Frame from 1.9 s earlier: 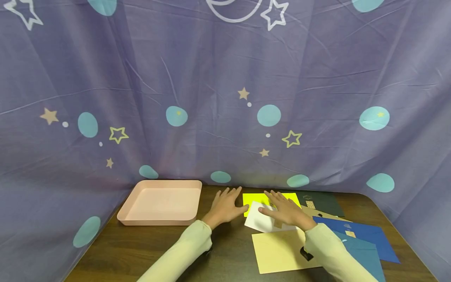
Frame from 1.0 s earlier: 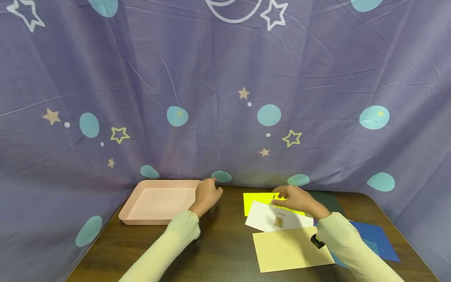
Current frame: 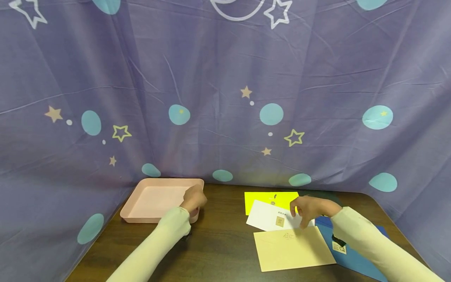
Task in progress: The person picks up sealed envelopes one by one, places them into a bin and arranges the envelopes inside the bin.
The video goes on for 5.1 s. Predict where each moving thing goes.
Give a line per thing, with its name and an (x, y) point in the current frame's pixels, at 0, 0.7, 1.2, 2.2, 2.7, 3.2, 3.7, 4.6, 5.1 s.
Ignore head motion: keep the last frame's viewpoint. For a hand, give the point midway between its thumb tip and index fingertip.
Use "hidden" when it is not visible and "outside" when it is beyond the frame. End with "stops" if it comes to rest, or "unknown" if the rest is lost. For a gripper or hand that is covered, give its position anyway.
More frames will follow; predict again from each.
pink plastic tray: (164, 201) (182, 207) (200, 214) (207, 215) stops
left hand: (195, 200) (214, 210) (233, 220) (239, 215) (229, 206) (210, 196) (180, 190) (164, 206) (166, 205)
right hand: (293, 223) (299, 230) (300, 232) (300, 234) (300, 235) (302, 236) (302, 235) (307, 233) (305, 232)

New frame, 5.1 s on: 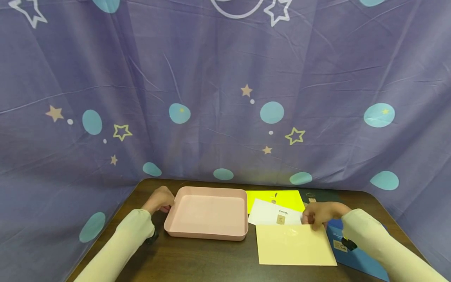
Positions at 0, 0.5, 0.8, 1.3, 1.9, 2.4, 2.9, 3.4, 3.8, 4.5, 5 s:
pale yellow envelope: (295, 244) (295, 243) (295, 243) (294, 241) (294, 239) (293, 234) (290, 224) (289, 217) (286, 211) (270, 209) (256, 210)
right hand: (306, 230) (307, 228) (308, 228) (307, 225) (306, 224) (306, 220) (305, 213) (304, 207) (301, 201) (284, 194) (270, 194)

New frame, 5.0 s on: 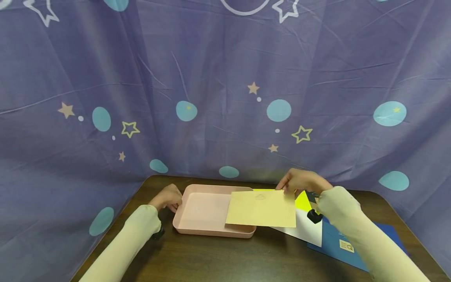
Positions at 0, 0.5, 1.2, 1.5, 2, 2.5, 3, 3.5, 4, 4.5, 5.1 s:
pale yellow envelope: (261, 208) (251, 209) (236, 210) (231, 210) (223, 211) (216, 210) stops
right hand: (275, 193) (264, 192) (250, 194) (247, 195) (238, 196) (233, 195) (231, 195) (231, 196) (235, 197) stops

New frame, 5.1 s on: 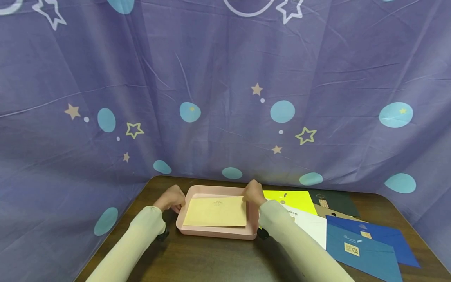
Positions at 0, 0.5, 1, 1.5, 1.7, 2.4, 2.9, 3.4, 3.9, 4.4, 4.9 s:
right hand: (238, 198) (240, 197) (241, 196) (240, 197) (239, 198) (242, 191) (266, 188) (287, 200) (302, 210) (311, 218) (313, 221)

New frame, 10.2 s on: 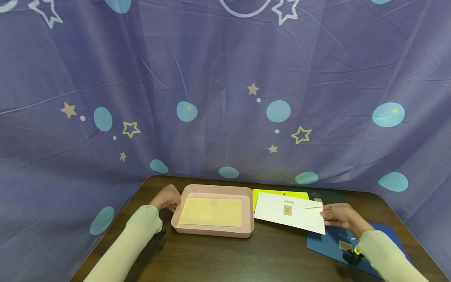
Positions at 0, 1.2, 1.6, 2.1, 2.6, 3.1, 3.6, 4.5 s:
white envelope: (290, 212) (282, 200) (272, 198) (259, 198) (250, 200) (245, 199) (238, 199) (226, 201)
right hand: (316, 213) (308, 199) (300, 195) (284, 193) (272, 189) (265, 188) (257, 190) (246, 193)

